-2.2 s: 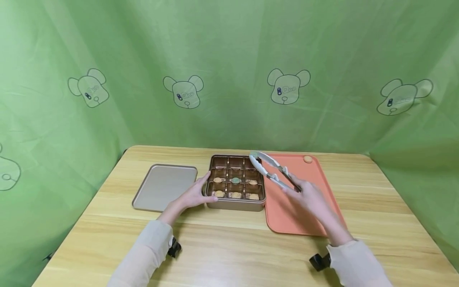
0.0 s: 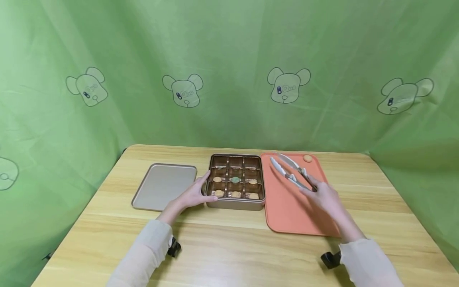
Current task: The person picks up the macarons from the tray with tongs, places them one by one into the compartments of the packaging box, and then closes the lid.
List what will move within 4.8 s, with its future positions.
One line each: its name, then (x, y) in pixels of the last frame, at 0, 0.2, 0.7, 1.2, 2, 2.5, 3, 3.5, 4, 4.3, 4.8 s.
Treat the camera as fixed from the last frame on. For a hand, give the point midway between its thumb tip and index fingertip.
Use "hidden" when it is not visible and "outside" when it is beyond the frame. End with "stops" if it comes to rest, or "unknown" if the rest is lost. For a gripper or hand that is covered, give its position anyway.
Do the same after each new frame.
white and steel tongs: (297, 175) (305, 178) (324, 177) (323, 175) (323, 175) (318, 173) (301, 169) (273, 172) (263, 174) (263, 173) (284, 171)
orange macaron: (308, 159) (308, 159) (308, 159) (308, 159) (307, 159) (301, 156) (280, 150) (248, 155) (239, 160) (240, 166) (240, 166)
right hand: (312, 178) (320, 182) (337, 182) (334, 179) (337, 179) (332, 177) (316, 173) (289, 176) (279, 178) (280, 177) (301, 177)

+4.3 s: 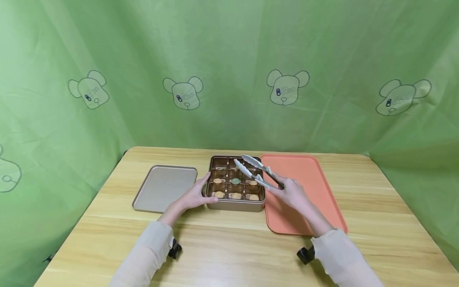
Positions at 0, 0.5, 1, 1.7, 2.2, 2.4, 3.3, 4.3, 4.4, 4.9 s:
white and steel tongs: (263, 174) (284, 172) (323, 176) (358, 191) (356, 195) stops
right hand: (280, 178) (301, 178) (337, 181) (368, 201) (370, 201) (372, 199) (366, 190) (287, 183) (280, 184) (256, 186)

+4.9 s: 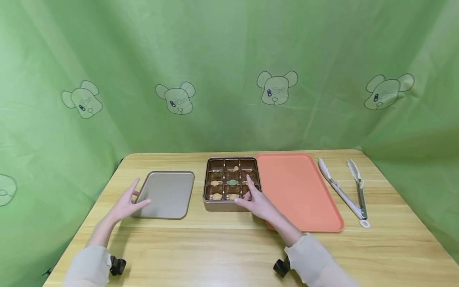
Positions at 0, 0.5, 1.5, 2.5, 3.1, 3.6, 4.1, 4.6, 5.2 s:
square metal box lid: (165, 195) (165, 195) (164, 195) (161, 186) (163, 165) (186, 156) (204, 162) (219, 166) (234, 172)
left hand: (156, 187) (139, 192) (157, 199) (150, 188) (150, 173) (166, 167) (176, 166) (197, 167) (217, 179)
right hand: (252, 186) (226, 194) (197, 202) (194, 197) (206, 173) (231, 164) (254, 159) (265, 164) (275, 177)

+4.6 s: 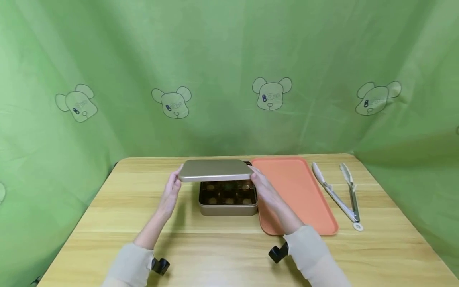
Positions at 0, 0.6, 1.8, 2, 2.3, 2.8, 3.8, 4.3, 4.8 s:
square metal box lid: (215, 170) (230, 175) (229, 181) stops
left hand: (193, 171) (213, 182) (214, 189) stops
right hand: (260, 168) (270, 181) (268, 187) stops

